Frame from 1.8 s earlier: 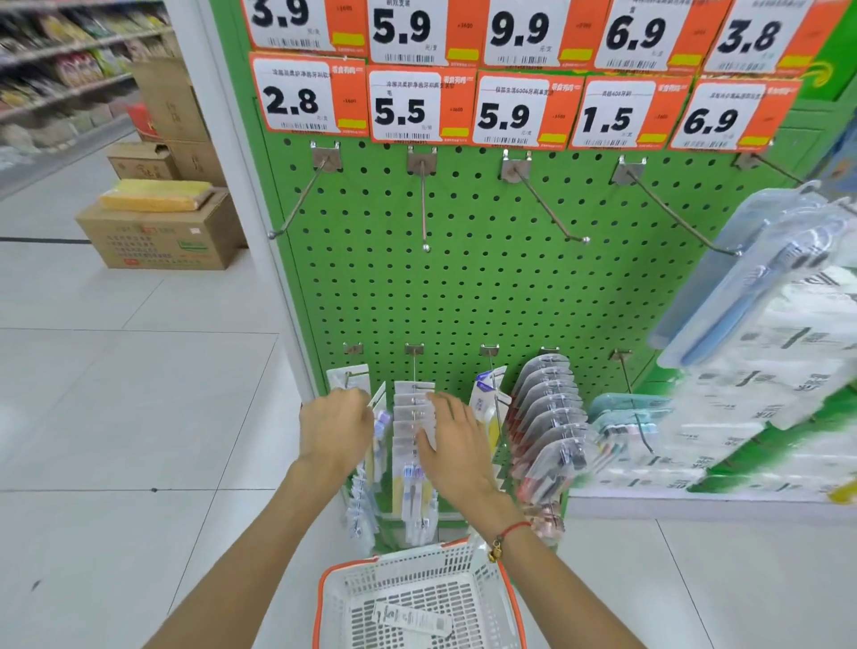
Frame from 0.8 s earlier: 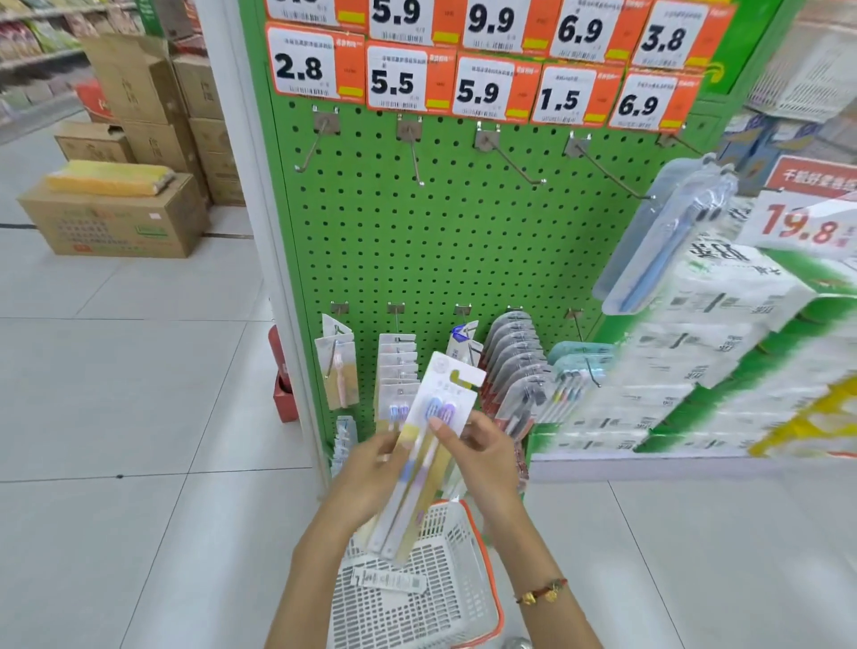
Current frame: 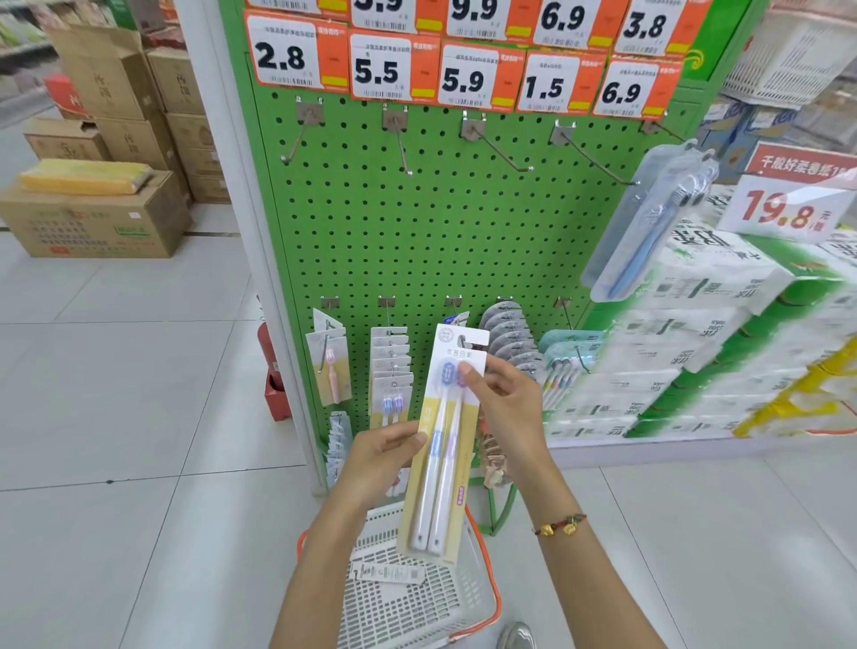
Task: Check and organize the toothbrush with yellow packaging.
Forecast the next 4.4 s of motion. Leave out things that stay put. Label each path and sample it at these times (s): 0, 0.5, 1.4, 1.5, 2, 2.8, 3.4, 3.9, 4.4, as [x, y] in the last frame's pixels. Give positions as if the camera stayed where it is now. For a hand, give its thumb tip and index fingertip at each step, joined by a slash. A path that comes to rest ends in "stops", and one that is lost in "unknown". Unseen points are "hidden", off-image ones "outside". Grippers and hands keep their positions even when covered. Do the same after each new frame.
twin toothbrush pack, yellow and white card: [443, 444] [447, 438] [395, 384] [409, 387] [423, 402] [426, 425] [431, 448] [439, 461] [437, 445]
left hand: [423, 433]/[421, 420] [428, 422]/[423, 408] [378, 391]/[378, 372] [389, 395]/[390, 378] [421, 390]/[426, 389] [414, 406]/[431, 398] [421, 436]/[432, 422] [424, 444]/[437, 427] [415, 430]/[431, 415]
right hand: [464, 360]/[470, 353] [450, 370]/[460, 363] [416, 451]/[417, 398] [417, 440]/[417, 391] [421, 422]/[423, 396] [428, 394]/[430, 386] [464, 365]/[465, 375] [468, 375]/[472, 375] [444, 424]/[460, 381]

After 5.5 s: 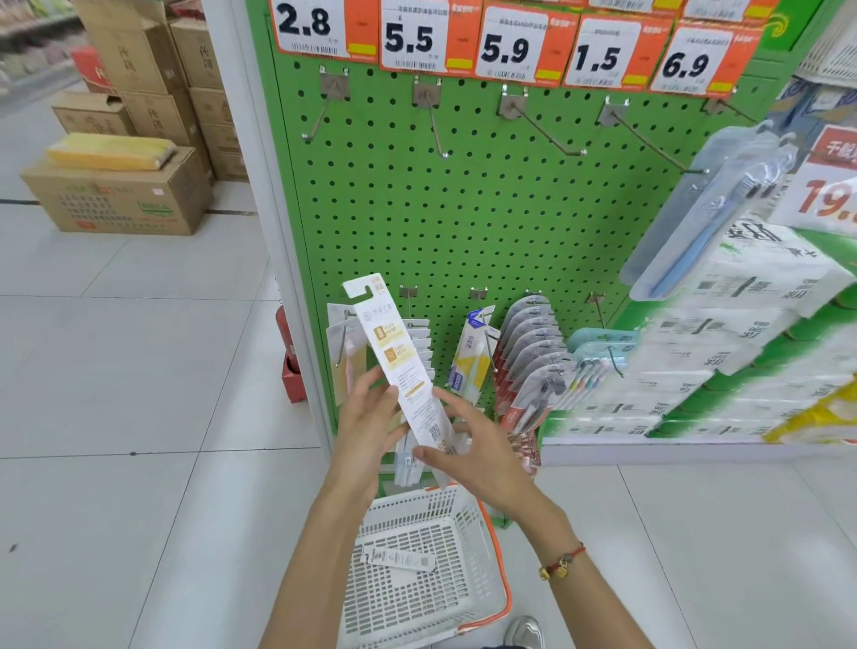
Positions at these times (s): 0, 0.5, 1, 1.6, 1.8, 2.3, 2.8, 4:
twin toothbrush pack, yellow and white card: [403, 371] [419, 350] [400, 271] [394, 260] [391, 282] [387, 323] [389, 325] hidden
left hand: [398, 383]/[398, 359] [362, 275]/[366, 277] [361, 220]/[362, 211] [369, 237]/[375, 230] [371, 256]/[375, 251] [372, 298]/[374, 294] [383, 299]/[382, 302] [306, 320]/[318, 318]
right hand: [411, 447]/[427, 383] [447, 389]/[425, 372] [438, 319]/[421, 310] [423, 337]/[418, 310] [422, 339]/[416, 312] [425, 337]/[416, 310] [421, 338]/[415, 313] [380, 331]/[366, 310]

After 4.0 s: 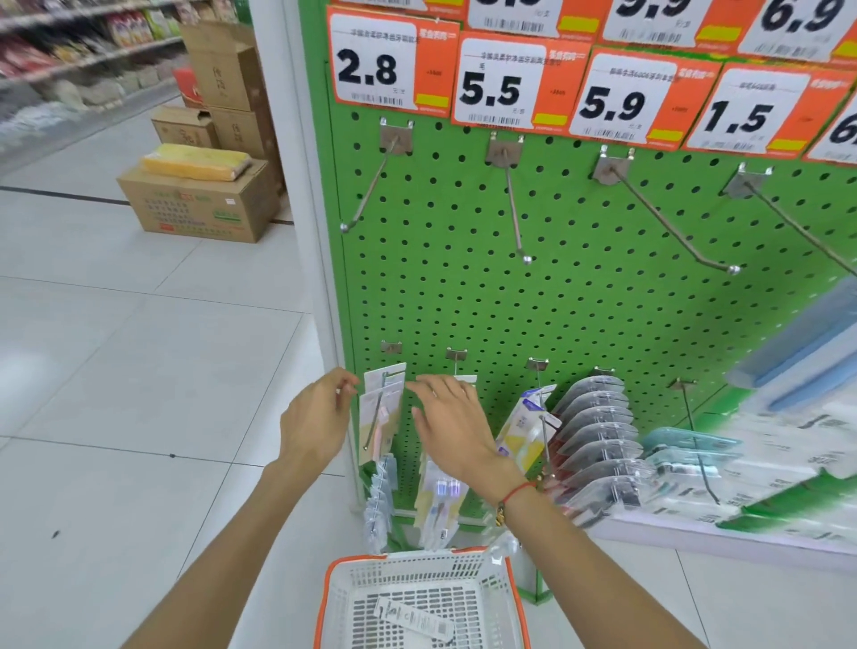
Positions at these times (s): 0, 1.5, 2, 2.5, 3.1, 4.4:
pink toothbrush in yellow and white pack: [379, 422] [345, 530] [434, 553] [465, 562] [438, 517] [467, 537]
left hand: [338, 384]/[352, 381] [304, 473]/[314, 476] [412, 535]/[410, 512] [440, 559]/[444, 536] [413, 525]/[412, 500] [452, 525]/[462, 503]
right hand: [418, 406]/[406, 379] [381, 504]/[383, 471] [441, 488]/[442, 493] [466, 518]/[479, 486] [468, 594]/[469, 540] [484, 492]/[489, 477]

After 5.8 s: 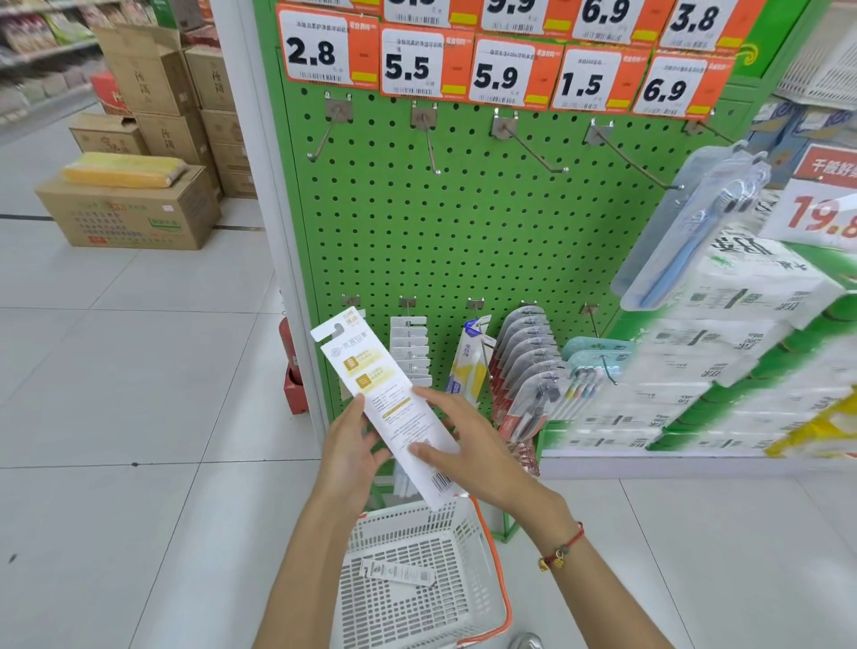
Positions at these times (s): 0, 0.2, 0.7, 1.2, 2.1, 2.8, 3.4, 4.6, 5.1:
pink toothbrush in yellow and white pack: [390, 407] [387, 407] [389, 413] [400, 424] [280, 394] [330, 370] [343, 365] stops
blue toothbrush in yellow and white pack: [337, 346] [337, 346] [337, 346] [337, 346] [337, 346] [337, 346] [337, 346] [269, 250] [246, 266]
left hand: [367, 394]/[386, 384] [367, 400]/[386, 390] [372, 403]/[389, 393] [350, 380]/[360, 373] [260, 369]/[265, 370] [315, 353]/[316, 354] [326, 313]/[334, 298] [279, 326]/[288, 323] [290, 320]/[295, 310]
right hand: [410, 440]/[413, 382] [414, 444]/[415, 388] [397, 462]/[409, 402] [427, 446]/[408, 432] [357, 363]/[350, 343] [359, 344]/[348, 339] [366, 352]/[355, 352] [372, 350]/[365, 324] [347, 367]/[349, 337]

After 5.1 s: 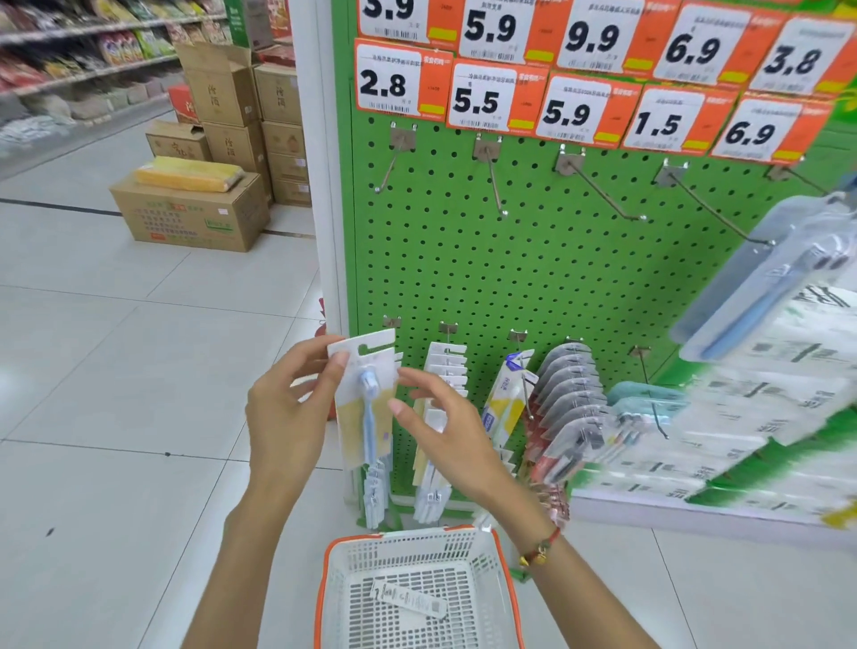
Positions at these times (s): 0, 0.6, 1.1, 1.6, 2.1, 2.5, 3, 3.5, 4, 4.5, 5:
blue toothbrush in yellow and white pack: [366, 399] [473, 472] [477, 497] [457, 484] [401, 463] [404, 461] [434, 458] [446, 468] [446, 459] [449, 468] [447, 476]
left hand: [341, 353]/[348, 345] [453, 426]/[459, 417] [456, 464]/[467, 455] [432, 458]/[441, 439] [376, 446]/[379, 430] [381, 444]/[384, 426] [413, 442]/[424, 425] [426, 450]/[433, 430] [468, 464]/[446, 406] [440, 464]/[462, 438] [434, 460]/[450, 448]
right hand: [391, 403]/[394, 370] [484, 399]/[486, 396] [482, 406]/[489, 398] [461, 442]/[475, 401] [434, 505]/[432, 446] [437, 539]/[433, 456] [434, 474]/[446, 414] [459, 425]/[473, 446] [453, 416]/[466, 437] [454, 401]/[457, 394] [453, 413]/[462, 412]

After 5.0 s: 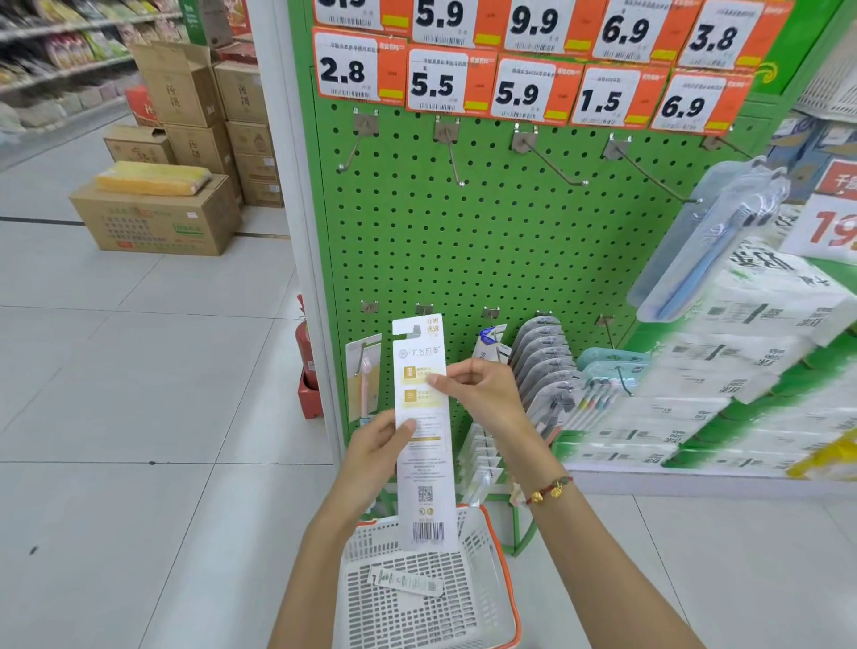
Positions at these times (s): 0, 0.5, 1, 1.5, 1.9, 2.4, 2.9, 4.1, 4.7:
pink toothbrush in yellow and white pack: [363, 377] [363, 377] [363, 377] [363, 377] [363, 377] [363, 377] [363, 377] [358, 310] [350, 313]
blue toothbrush in yellow and white pack: [424, 432] [431, 434] [368, 401] [368, 396] [402, 408] [395, 396] [314, 334] [337, 347] [357, 333]
left hand: [413, 420]/[427, 410] [414, 425]/[425, 410] [355, 407]/[357, 393] [372, 425]/[373, 413] [406, 412]/[407, 410] [325, 322]/[327, 310] [265, 277]/[267, 267] [333, 320]/[338, 322] [343, 322]/[354, 322]
right hand: [428, 378]/[437, 377] [433, 384]/[444, 377] [412, 431]/[419, 438] [384, 466]/[399, 389] [408, 461]/[403, 399] [402, 424]/[387, 400] [388, 351]/[374, 344] [381, 339]/[365, 333] [381, 335]/[366, 328]

